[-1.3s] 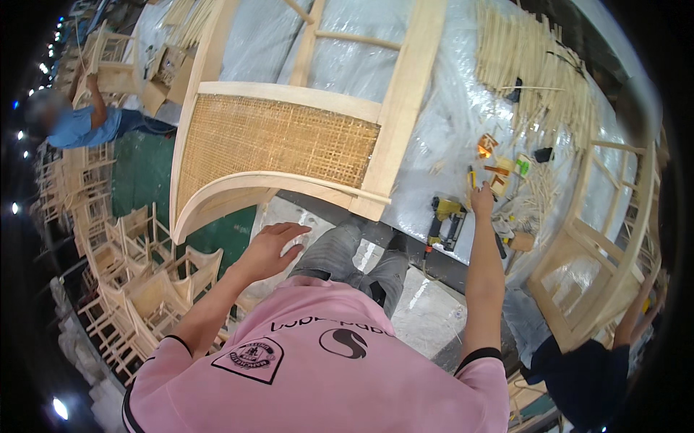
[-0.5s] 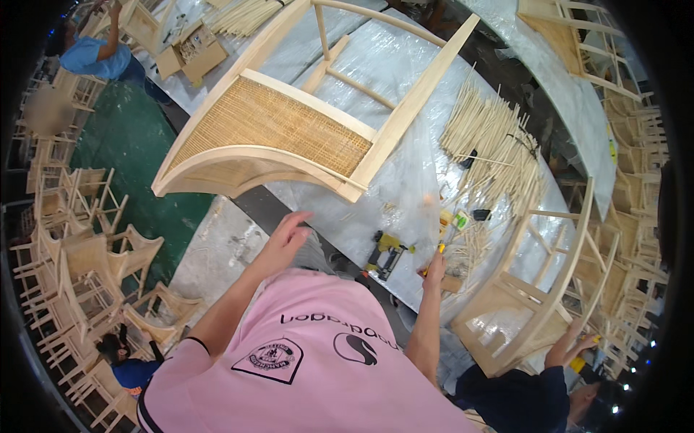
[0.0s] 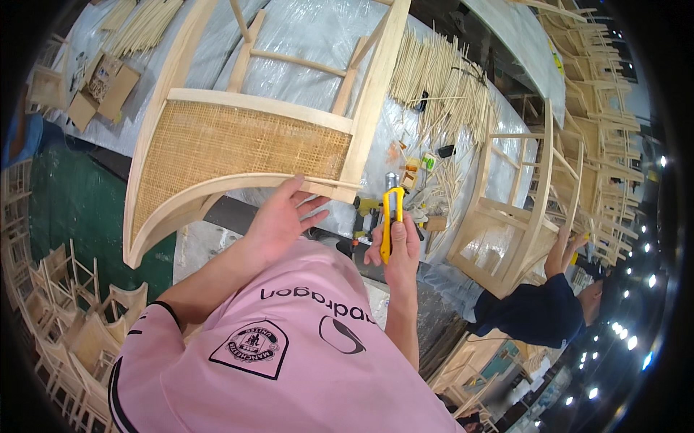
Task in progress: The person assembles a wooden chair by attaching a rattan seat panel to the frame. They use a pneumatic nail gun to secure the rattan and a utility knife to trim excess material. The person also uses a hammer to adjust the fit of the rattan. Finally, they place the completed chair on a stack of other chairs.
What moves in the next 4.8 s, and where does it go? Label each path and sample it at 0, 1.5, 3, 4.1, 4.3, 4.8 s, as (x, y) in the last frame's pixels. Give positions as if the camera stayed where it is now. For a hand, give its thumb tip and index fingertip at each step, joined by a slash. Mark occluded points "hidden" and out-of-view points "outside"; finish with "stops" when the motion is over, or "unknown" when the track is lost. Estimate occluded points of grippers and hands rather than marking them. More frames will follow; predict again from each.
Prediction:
yellow utility knife: (390, 214) (357, 221) (357, 227) (353, 227) (376, 236) (356, 225)
wooden chair with woven rattan panels: (258, 106) (264, 113) stops
left hand: (298, 176)/(317, 179) (329, 183)/(339, 190) (328, 195)/(340, 205) (325, 187)/(335, 200) (324, 187)/(332, 196) (327, 193)/(335, 205)
right hand: (402, 221)/(387, 212) (355, 235)/(365, 211) (352, 235)/(370, 235) (344, 230)/(356, 221) (353, 233)/(369, 224) (350, 231)/(366, 229)

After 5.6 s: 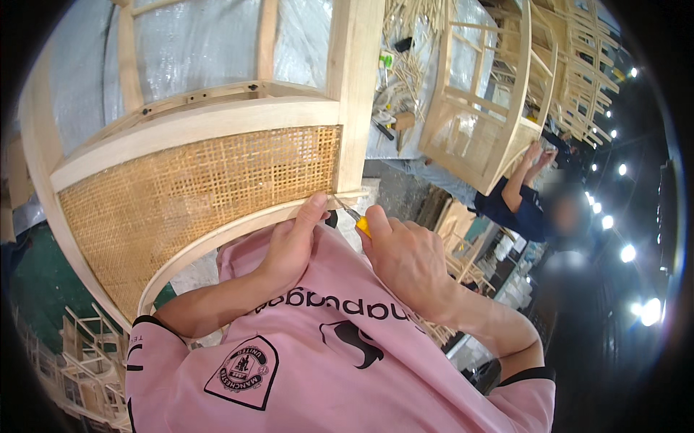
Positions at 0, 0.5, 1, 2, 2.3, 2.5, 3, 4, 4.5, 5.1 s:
yellow utility knife: (362, 224) (356, 217) (357, 212) (368, 234) (355, 212) (355, 207) (362, 215) (370, 230) (367, 212) (363, 218)
wooden chair with woven rattan panels: (201, 124) (198, 122) (183, 117) (211, 146) (192, 122) (185, 119) (185, 116) (208, 138) (187, 118) (191, 118)
left hand: (312, 198)/(327, 205) (311, 194)/(331, 193) (307, 184)/(317, 175) (324, 210)/(338, 212) (311, 191)/(329, 194) (309, 184)/(319, 179) (312, 184)/(317, 176) (323, 201)/(341, 204) (312, 182)/(324, 179) (313, 188)/(323, 188)
right hand: (364, 235)/(380, 229) (351, 223)/(364, 214) (351, 221)/(365, 212) (366, 243)/(378, 233) (347, 215)/(358, 205) (345, 215)/(351, 202) (356, 223)/(367, 214) (364, 239)/(382, 233) (353, 223)/(365, 214) (360, 227)/(377, 222)

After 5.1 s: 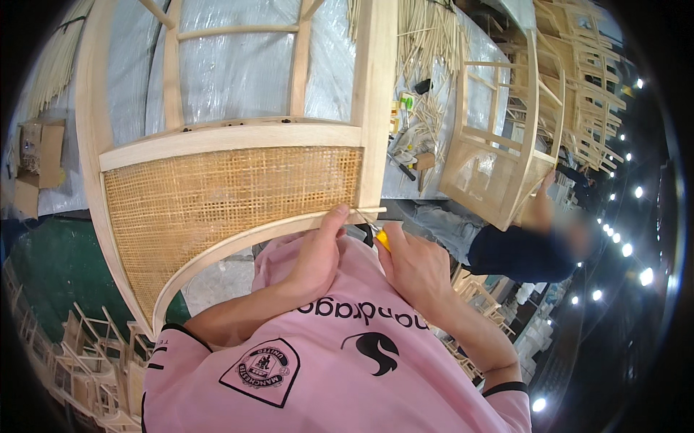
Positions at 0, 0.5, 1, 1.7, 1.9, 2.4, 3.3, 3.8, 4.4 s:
yellow utility knife: (381, 236) (384, 247) (377, 232) (381, 236) (381, 242) (373, 238) (376, 234) (376, 241) (410, 237)
wooden chair with woven rattan panels: (232, 137) (240, 154) (232, 134) (233, 136) (238, 147) (236, 137) stops
left hand: (337, 209)/(346, 211) (343, 219)/(357, 221) (335, 203)/(344, 204) (338, 206)/(346, 206) (340, 213)/(353, 213) (336, 207)/(350, 208) (336, 204)/(343, 201) (335, 210)/(346, 212) (328, 205)/(337, 203)
right hand: (377, 245)/(393, 240) (379, 256)/(396, 249) (368, 239)/(378, 231) (377, 244)/(394, 242) (378, 251)/(395, 247) (362, 243)/(374, 237) (375, 244)/(390, 240) (379, 253)/(393, 247) (396, 237)/(403, 228)

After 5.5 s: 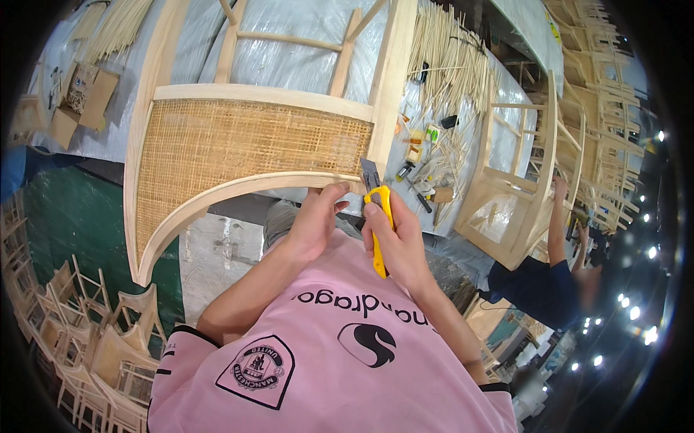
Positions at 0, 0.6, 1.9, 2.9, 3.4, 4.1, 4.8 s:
wooden chair with woven rattan panels: (260, 103) (264, 99) (267, 100) (266, 101) (266, 102) (272, 114) (269, 110)
left hand: (338, 182)/(343, 173) (344, 173)/(352, 176) (350, 175)/(353, 176) (350, 175)/(354, 174) (352, 175)/(353, 174) (354, 179)/(362, 183) (354, 176)/(362, 182)
right hand: (371, 203)/(363, 191) (381, 195)/(373, 195) (382, 227)/(384, 200) (382, 226)/(385, 200) (386, 221)/(394, 208) (385, 224)/(394, 212) (383, 224)/(389, 207)

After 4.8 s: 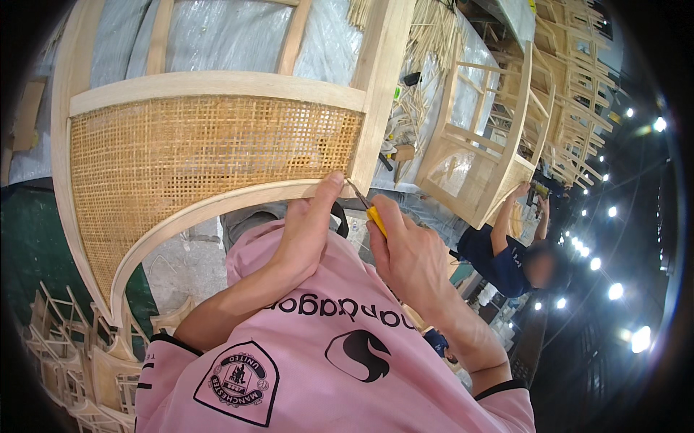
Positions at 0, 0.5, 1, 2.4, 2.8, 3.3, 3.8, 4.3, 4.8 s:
yellow utility knife: (374, 215) (368, 208) (401, 208) (329, 199) (327, 144) (329, 108) (329, 108) hidden hidden
wooden chair with woven rattan panels: (220, 95) (222, 95) (214, 81) (209, 80) (176, 78) (149, 84) (165, 99) (203, 78) (179, 81)
thin rattan strip: hidden hidden hidden hidden hidden hidden (400, 25) outside (172, 107)
left hand: (337, 174)/(340, 174) (335, 174)/(340, 175) (335, 168)/(335, 161) (78, 131)/(65, 103) (60, 129)/(55, 109) (49, 139)/(43, 113) (57, 151)/(52, 118) (72, 127)/(61, 98) (89, 122)/(69, 92)
right hand: (373, 227)/(379, 208) (374, 226)/(381, 209) (395, 221)/(403, 199) (323, 198)/(331, 201) (319, 148)/(319, 138) (363, 54)/(364, 54) (399, 36)/(391, 37) (475, 14)/(455, 2) (208, 124)/(221, 119)

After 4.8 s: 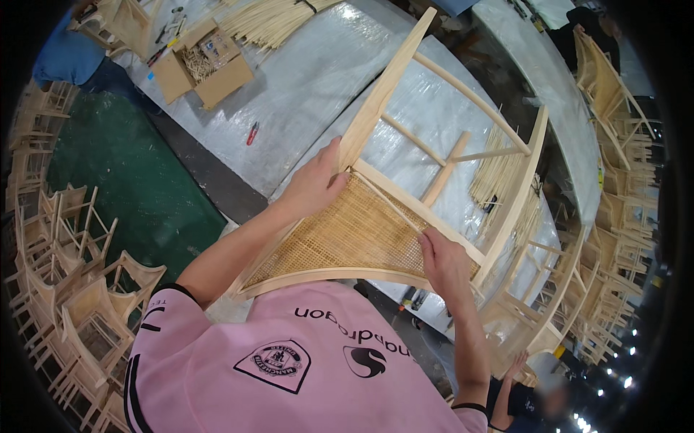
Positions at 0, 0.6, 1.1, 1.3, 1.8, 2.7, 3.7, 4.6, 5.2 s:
wooden chair with woven rattan panels: (415, 206) (416, 203) (415, 200) (410, 198) (405, 194) (415, 203) (422, 205) (399, 209) (415, 211)
thin rattan strip: (407, 216) (403, 217) (405, 203) (402, 201) (394, 200) (415, 213) (417, 215) (396, 229) (416, 220)
pneumatic nail gun: (414, 299) (414, 299) (414, 299) (414, 299) (414, 299) (414, 299) (414, 299) (419, 286) (503, 327)
left hand: (343, 174)/(334, 138) (345, 177)/(337, 139) (364, 184)/(341, 135) (363, 187)/(340, 136) (356, 177)/(340, 130) (417, 188)/(396, 194) (410, 184)/(393, 181) (377, 179)/(367, 174) (426, 193)/(397, 199)
right hand: (424, 238)/(428, 239) (421, 233)/(422, 242) (425, 217)/(432, 223) (424, 219)/(431, 224) (418, 220)/(421, 222) (444, 236)/(450, 242) (472, 237)/(476, 243) (409, 274)/(419, 274) (492, 323)/(513, 313)

